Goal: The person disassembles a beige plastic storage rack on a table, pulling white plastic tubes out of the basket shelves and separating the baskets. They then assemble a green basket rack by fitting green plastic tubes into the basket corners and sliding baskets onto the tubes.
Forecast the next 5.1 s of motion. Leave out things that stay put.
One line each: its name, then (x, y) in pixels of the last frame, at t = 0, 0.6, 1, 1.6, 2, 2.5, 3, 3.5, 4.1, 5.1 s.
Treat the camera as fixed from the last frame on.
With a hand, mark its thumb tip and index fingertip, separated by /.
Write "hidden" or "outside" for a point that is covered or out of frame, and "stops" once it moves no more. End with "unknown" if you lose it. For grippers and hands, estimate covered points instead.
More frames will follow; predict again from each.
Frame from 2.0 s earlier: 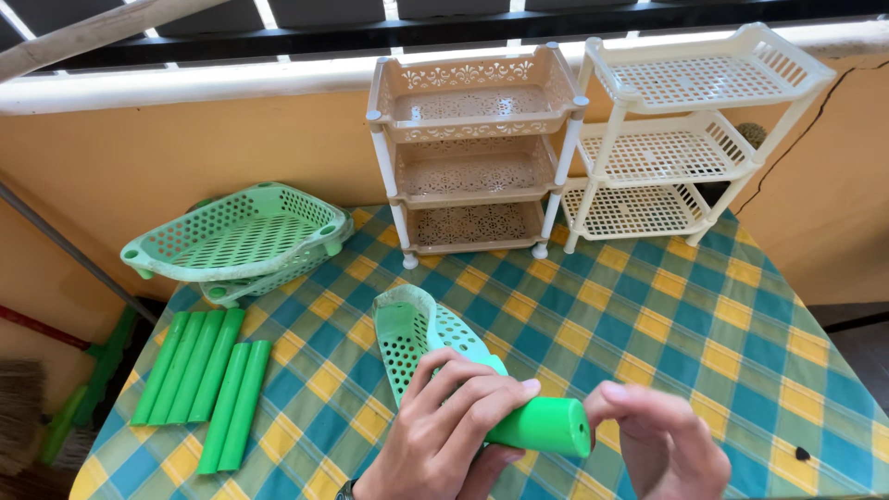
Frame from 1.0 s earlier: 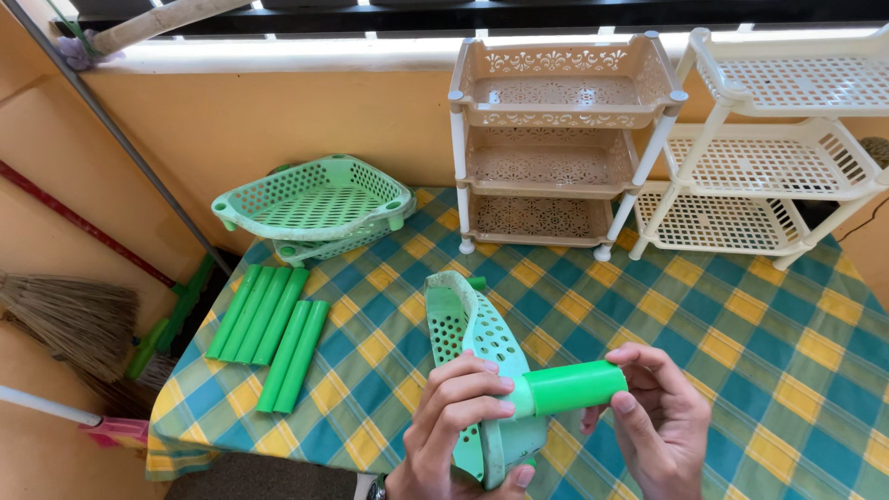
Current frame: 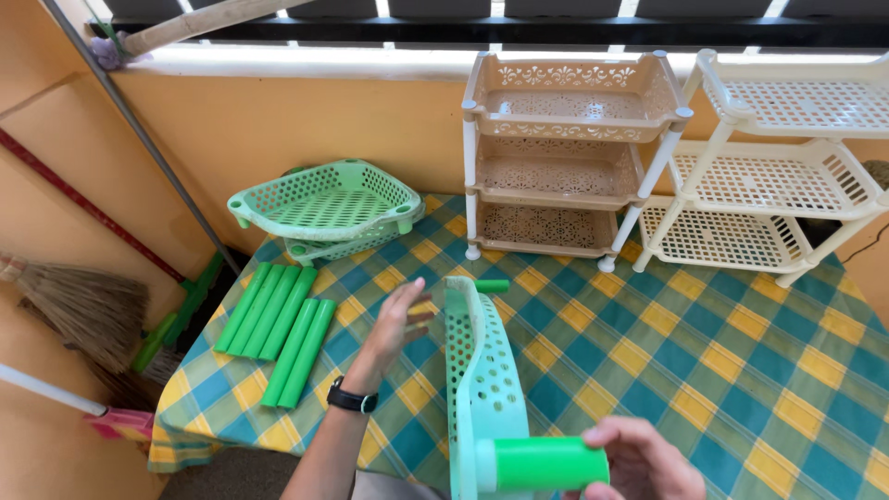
green triangular basket: (482, 382) (511, 398) (553, 363) (521, 352) (513, 346) (502, 341) (502, 341) (502, 341) (502, 341) (516, 351)
short green foot tube: (550, 462) (641, 463) hidden hidden hidden hidden hidden hidden hidden hidden
long green tube: (307, 353) (307, 353) (307, 353) (307, 353) (307, 353) (315, 329) (438, 351) (540, 373) (558, 405) (531, 416)
left hand: (419, 280)/(424, 278) (456, 319)/(454, 306) (425, 306)/(421, 300) (415, 307)/(411, 308) (377, 316)/(361, 308) (304, 364)/(298, 354) (393, 367)/(402, 349) (488, 395)/(502, 373) (459, 408)/(422, 368) (484, 418)/(469, 389)
right hand: (598, 477)/(594, 437) (683, 481)/(676, 436) (752, 397)/(727, 354) (666, 339)/(646, 327) (676, 335)/(654, 322) (689, 353)/(688, 329) (577, 384)/(585, 329) (531, 398)/(529, 362) (557, 422)/(546, 399) (527, 438)/(519, 415)

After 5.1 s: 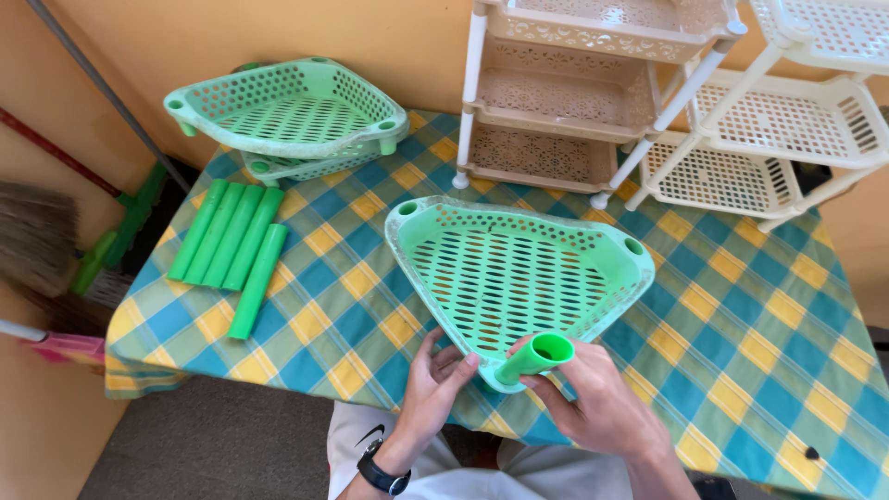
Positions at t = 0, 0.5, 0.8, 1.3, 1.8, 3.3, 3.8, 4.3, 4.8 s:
long green tube: (258, 281) (256, 269) (255, 271) (329, 232) (360, 138) (407, 149) (408, 151) (403, 157) (403, 160)
left hand: (471, 352)/(453, 322) (270, 306)/(239, 287) (258, 317)/(236, 299) (334, 276)/(338, 253) (390, 200)/(383, 170) (409, 201)/(403, 171) (408, 205)/(402, 175) (406, 208)/(399, 188) (408, 213)/(391, 193)

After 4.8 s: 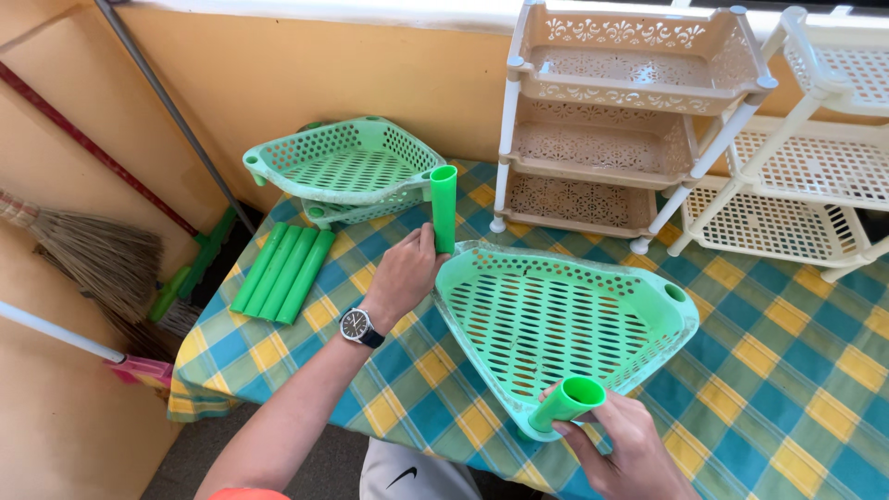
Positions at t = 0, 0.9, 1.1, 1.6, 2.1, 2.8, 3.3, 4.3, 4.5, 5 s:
long green tube: (564, 404) (563, 401) (564, 402) (585, 423) stops
long green tube: (306, 276) (317, 253) (317, 251) (465, 289) (711, 259) (730, 257) (727, 259) (733, 258) (715, 245) (709, 241)
left hand: (447, 257)/(432, 238) (322, 279)/(304, 268) (306, 277)/(305, 265) (440, 306)/(446, 284) (507, 308)/(500, 277) (432, 293)/(423, 244) (450, 284)/(450, 254) (442, 277)/(445, 250) (413, 276)/(415, 249) (302, 226)/(271, 180)
right hand: (558, 426)/(551, 398) (558, 424)/(554, 393) (553, 431)/(554, 381) (560, 360)/(552, 306) (676, 284)/(686, 250) (709, 279)/(725, 245) (702, 281)/(727, 241) (700, 279)/(721, 256) (690, 269)/(707, 245) (684, 277)/(715, 246)

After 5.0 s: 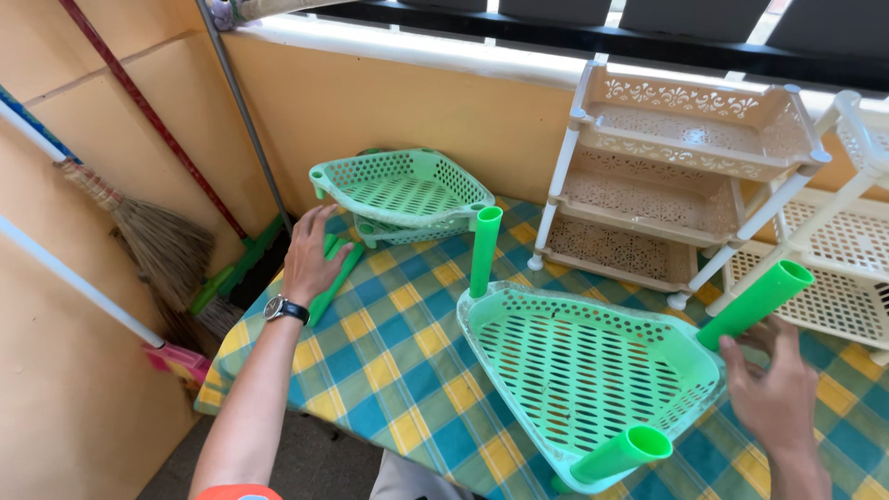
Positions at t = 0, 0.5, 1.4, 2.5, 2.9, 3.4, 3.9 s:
green triangular basket: (403, 190) (404, 188) (448, 75) outside (848, 312) outside outside
left hand: (356, 242)/(337, 197) (402, 229)/(411, 202) (440, 175)/(442, 177) (527, 105)/outside (619, 236)/(648, 66) (648, 401)/(615, 317) (815, 465)/outside
right hand: (724, 338)/(758, 311) (810, 467)/(848, 460) (770, 344)/(847, 277) outside outside outside outside

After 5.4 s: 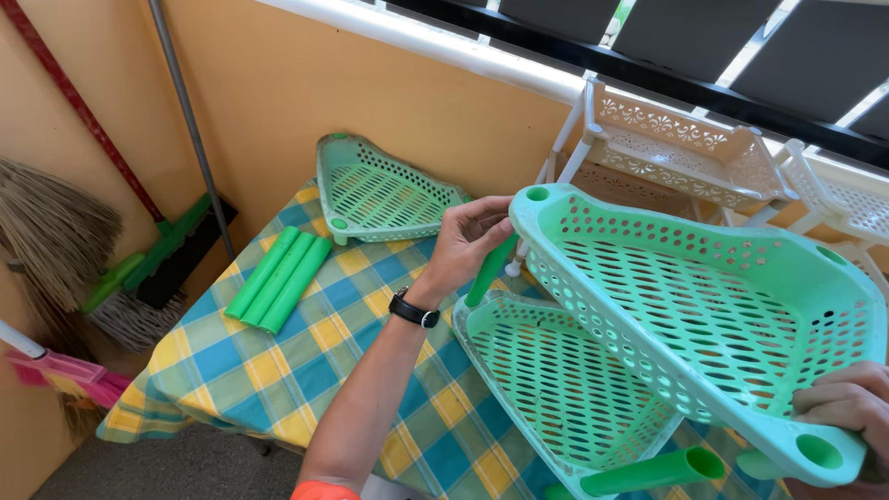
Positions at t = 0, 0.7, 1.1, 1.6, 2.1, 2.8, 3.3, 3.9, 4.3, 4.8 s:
long green tube: (650, 472) (650, 472) (650, 472) (650, 472) (642, 469) (621, 481) stops
long green tube: (490, 269) (488, 267) (485, 269) (508, 291) stops
long green tube: hidden hidden hidden hidden hidden hidden (737, 341) (755, 341) (757, 345) (727, 362)
green triangular basket: (694, 312) (679, 307) (681, 308) (660, 303) (710, 327) (735, 341) (672, 341) (602, 338) (588, 330) (593, 325)
left hand: (508, 224)/(522, 201) (502, 217)/(515, 191) (490, 209)/(514, 186) (467, 244)/(462, 203) (659, 478)/(639, 435) (655, 493)/(591, 428) outside (860, 340)/(802, 292) (850, 341)/(791, 294) outside/(827, 281)
right hand: (751, 437)/(803, 416) (739, 422)/(776, 405) (748, 444)/(769, 399) (735, 440)/(759, 399) (730, 470)/(750, 432) (763, 498)/(814, 426) (711, 326)/(745, 299) (736, 337)/(764, 312) (738, 338)/(765, 312) (732, 337)/(750, 315)

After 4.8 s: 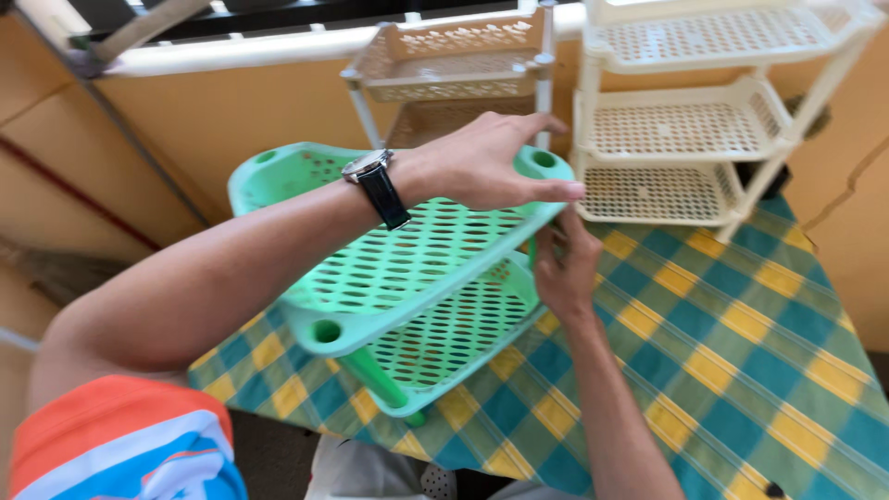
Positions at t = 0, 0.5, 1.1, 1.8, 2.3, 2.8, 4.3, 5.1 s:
green triangular basket: (451, 340) (451, 340) (451, 340) (451, 340) (367, 325) (359, 324) stops
long green tube: (215, 284) (215, 284) (215, 284) (215, 284) (215, 284) (215, 284) (215, 284) (259, 264)
green triangular basket: (396, 250) (414, 224) (414, 224) (414, 224) (395, 237) (367, 231) stops
left hand: (583, 198)/(563, 131) (373, 384)/(407, 276) (342, 365)/(349, 280) (302, 269)/(298, 239) (313, 262)/(326, 245) (287, 267)/(287, 241) (214, 292)/(204, 282) (235, 281)/(273, 284)
right hand: (543, 223)/(546, 194) (554, 224)/(550, 201) (540, 225)/(548, 208) (564, 218)/(592, 170) (524, 230)/(527, 212) (532, 241)/(565, 174) (485, 358)/(496, 313) (492, 342)/(509, 307)

